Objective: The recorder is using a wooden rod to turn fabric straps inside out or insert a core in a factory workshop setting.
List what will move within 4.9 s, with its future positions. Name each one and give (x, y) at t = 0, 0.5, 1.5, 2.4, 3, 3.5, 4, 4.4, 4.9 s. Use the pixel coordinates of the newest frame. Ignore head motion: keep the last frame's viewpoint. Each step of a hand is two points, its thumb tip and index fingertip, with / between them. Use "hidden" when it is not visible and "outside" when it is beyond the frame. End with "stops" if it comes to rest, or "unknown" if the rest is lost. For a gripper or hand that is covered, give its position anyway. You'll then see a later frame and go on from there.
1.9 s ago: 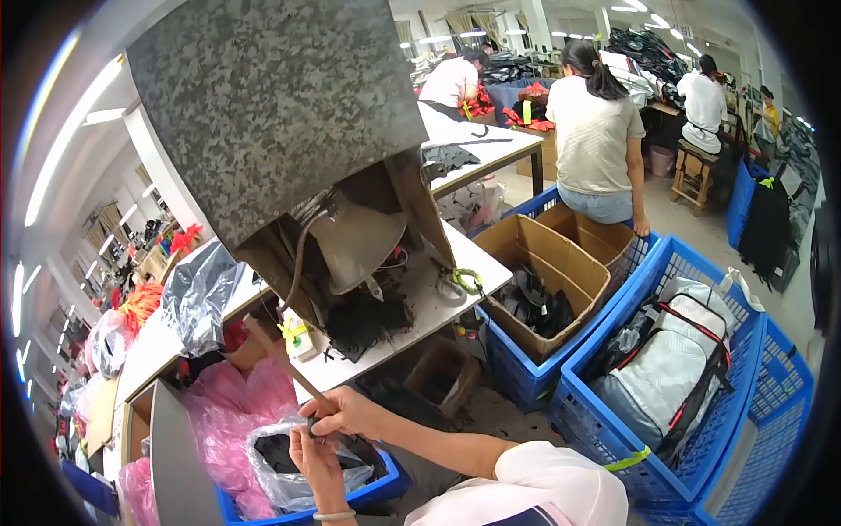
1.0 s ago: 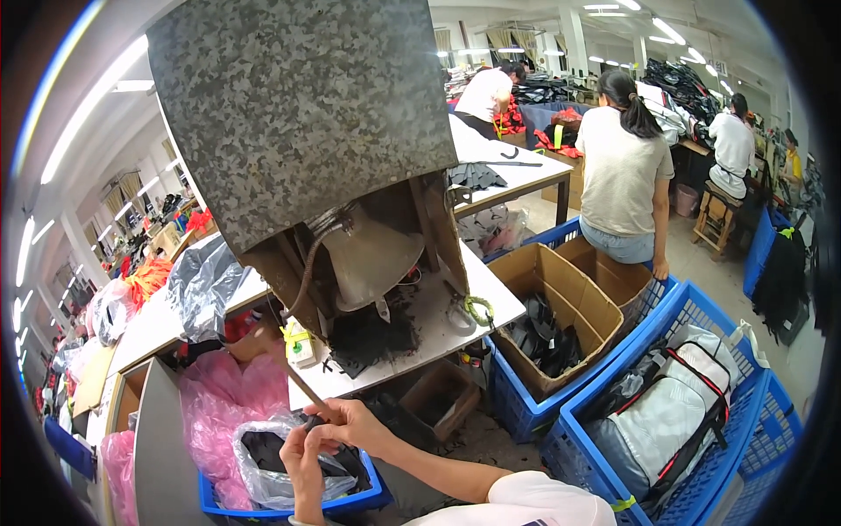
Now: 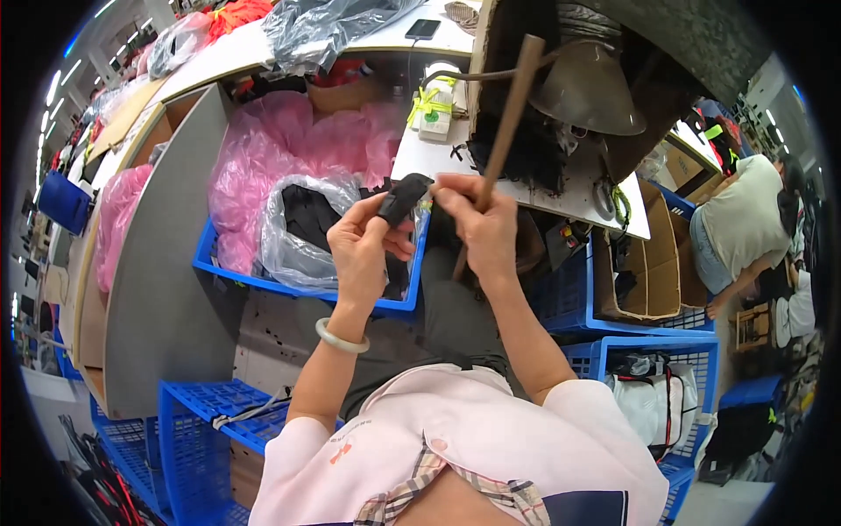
wooden rod: (491, 174) (497, 173) (460, 203) (402, 212) (428, 203) (405, 222) (383, 240) (387, 238) (368, 242)
black fabric strap: (403, 199) (427, 203) (426, 208) (387, 209) (387, 213) (406, 192) (386, 203) (345, 205) (291, 201)
left hand: (386, 217)/(399, 196) (408, 221)/(419, 230) (400, 185)/(422, 187) (382, 178)/(399, 190) (370, 185)/(384, 178) (425, 166)/(436, 169) (399, 172)/(396, 206) (331, 174)/(342, 199) (271, 190)/(289, 202)
right hand: (443, 194)/(441, 181) (454, 192)/(460, 194) (437, 227)/(430, 244) (396, 227)/(385, 231) (394, 216)/(388, 223) (400, 229)/(398, 206) (398, 242)/(395, 229) (390, 256)/(380, 241) (441, 294)/(433, 282)

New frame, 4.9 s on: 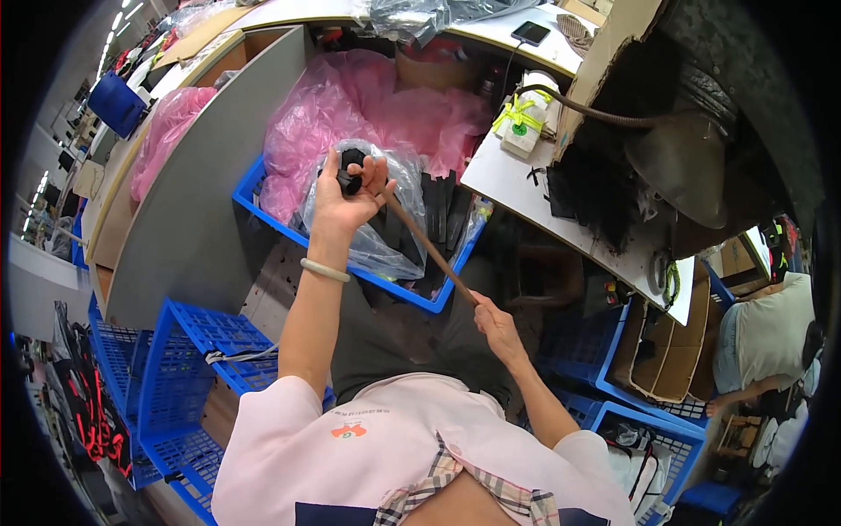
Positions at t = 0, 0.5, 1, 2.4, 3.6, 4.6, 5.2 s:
wooden rod: (418, 234) (406, 233) (387, 209) (428, 235) (475, 215) (372, 196) (446, 175)
black fabric strap: (351, 171) (354, 169) (336, 130) (370, 159) (417, 295) (334, 249) (372, 216)
left hand: (333, 152)/(349, 172) (364, 149)/(370, 183) (370, 127)/(371, 170) (363, 149)/(376, 153) (431, 307)/(442, 306) (345, 237)/(354, 236) (389, 206)/(401, 206)
right hand: (474, 311)/(470, 295) (448, 298)/(443, 288) (437, 282)/(424, 287) (479, 326)/(489, 338) (504, 254)/(500, 248) (369, 216)/(376, 213) (428, 219)/(430, 214)

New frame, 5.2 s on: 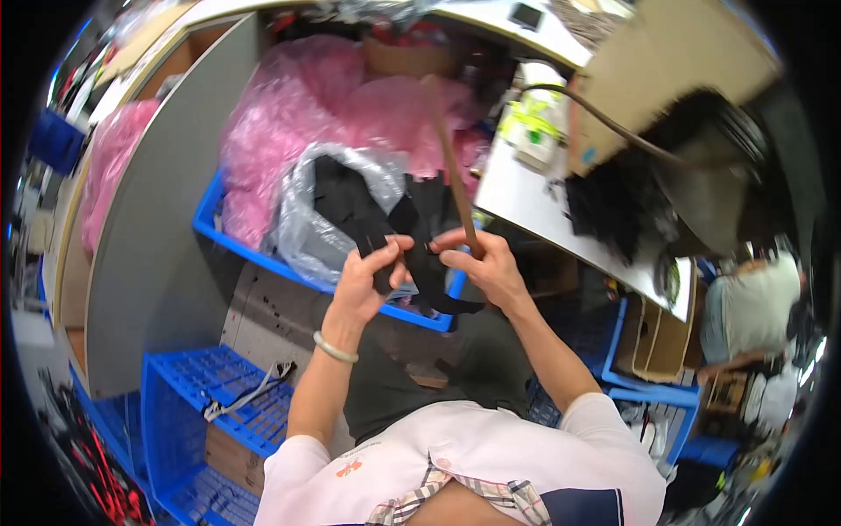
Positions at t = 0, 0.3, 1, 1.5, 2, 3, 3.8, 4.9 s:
wooden rod: (461, 204) (474, 250) (579, 307) (587, 306) (563, 311) (459, 315) (512, 372) (521, 287)
black fabric strap: (376, 260) (435, 271) (553, 295) (535, 288) (512, 289) (460, 263) (503, 299) (514, 316)
black fabric strap: (427, 270) (495, 307) hidden hidden hidden hidden hidden hidden
left hand: (396, 246)/(408, 243) (473, 282)/(471, 267) (567, 314)/(564, 317) (554, 285)/(552, 290) (513, 232)/(513, 248) (480, 218)/(487, 214) (530, 254)/(535, 243) (528, 318)/(522, 291)
right hand: (445, 259)/(445, 251) (491, 284)/(499, 273) (580, 339)/(582, 336) (580, 333)/(581, 323) (572, 338)/(581, 330) (491, 322)/(499, 304) (514, 344)/(531, 323) (544, 331)/(539, 315)

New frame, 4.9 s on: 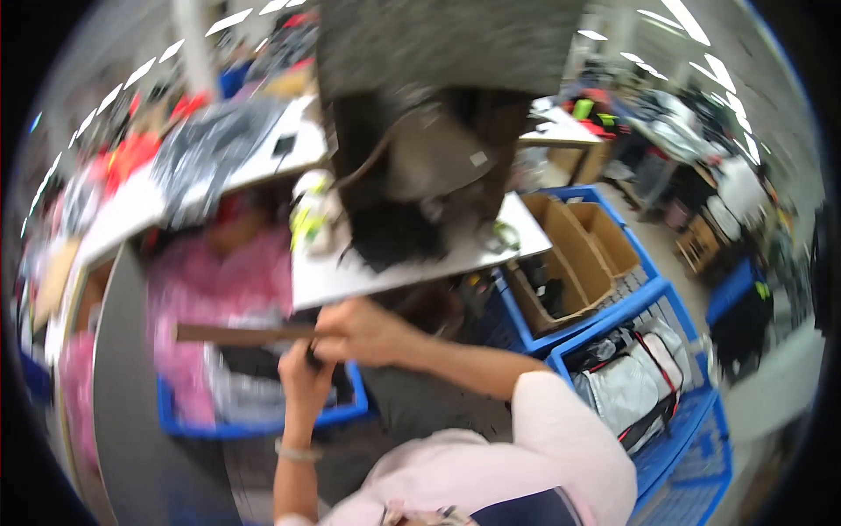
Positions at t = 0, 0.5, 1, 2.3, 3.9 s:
wooden rod: (289, 334) (315, 305) (369, 270) (316, 314) (419, 275)
black fabric strap: (314, 355) (337, 380) (356, 380) (322, 366) hidden
left hand: (339, 352)/(321, 338) (340, 352)/(354, 356) (368, 359)/(391, 363) (329, 363)/(339, 369) (361, 284)/(370, 278)
right hand: (325, 351)/(325, 344) (328, 346)/(328, 338) (335, 312)/(354, 328) (327, 336)/(335, 335) (394, 304)/(392, 292)

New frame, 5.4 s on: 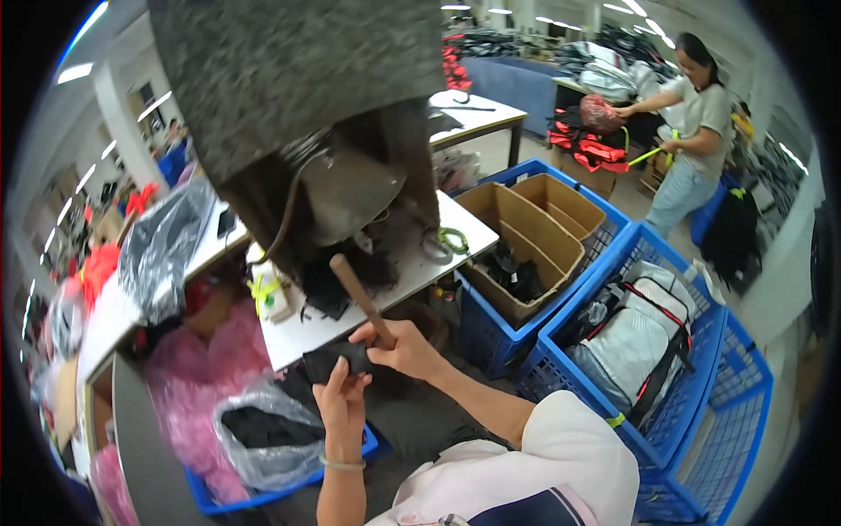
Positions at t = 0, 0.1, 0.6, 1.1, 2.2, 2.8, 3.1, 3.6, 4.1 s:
wooden rod: (377, 322) (393, 308) (432, 305) (384, 360) (395, 322) (359, 366) (346, 373) (350, 344) (320, 350)
black fabric strap: (338, 363) (354, 352) (402, 340) (387, 368) (385, 378) (342, 341) (332, 354) (311, 375) (291, 389)
left hand: (341, 360)/(346, 357) (354, 353)/(357, 349) (384, 341)/(378, 332) (409, 372)/(383, 347) (374, 372)/(378, 373) (354, 367)/(352, 365) (348, 374)/(352, 371) (310, 385)/(316, 378) (290, 397)/(300, 394)
right hand: (371, 352)/(358, 339) (386, 342)/(376, 332) (435, 331)/(431, 323) (408, 350)/(403, 341) (379, 369)/(391, 377) (375, 366)/(369, 355) (361, 368)/(358, 343) (326, 374)/(322, 351) (306, 394)/(296, 370)

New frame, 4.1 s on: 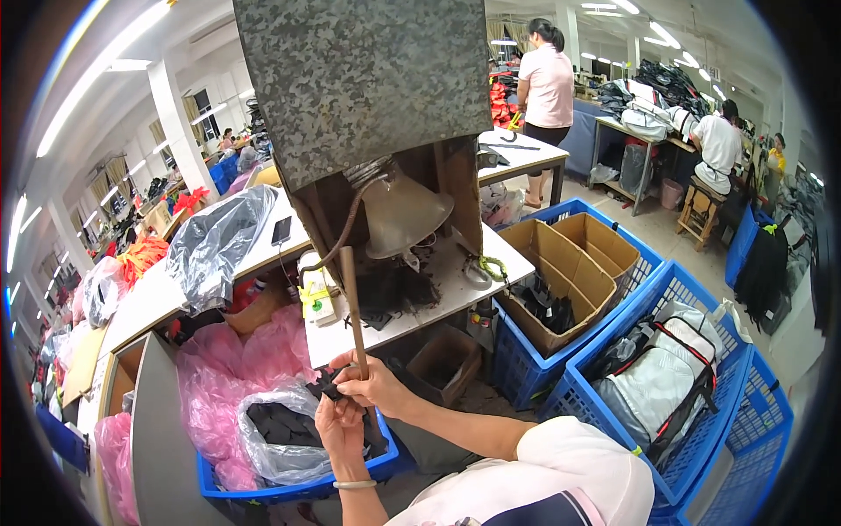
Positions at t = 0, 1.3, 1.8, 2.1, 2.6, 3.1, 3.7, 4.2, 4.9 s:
wooden rod: (360, 352) (371, 325) (361, 344) (358, 336) (373, 341) (375, 354) (354, 368) (340, 378) (341, 367)
black fabric strap: (327, 385) (345, 369) (329, 387) (334, 378) (344, 376) (339, 383) (346, 394) (348, 376) (339, 390)
left hand: (324, 394)/(335, 392) (334, 362)/(342, 363) (322, 381)/(319, 377) (329, 386)/(333, 372) (342, 391)/(341, 377) (325, 391)/(328, 378) (330, 371)/(334, 353) (334, 356)/(349, 347) (326, 374)/(338, 379)
right hand: (342, 390)/(335, 369) (347, 361)/(340, 352) (341, 375)/(339, 367) (343, 367)/(343, 360) (356, 365)/(357, 353) (356, 376)/(361, 378) (350, 404)/(355, 418) (344, 384)/(362, 388) (346, 393)/(346, 394)

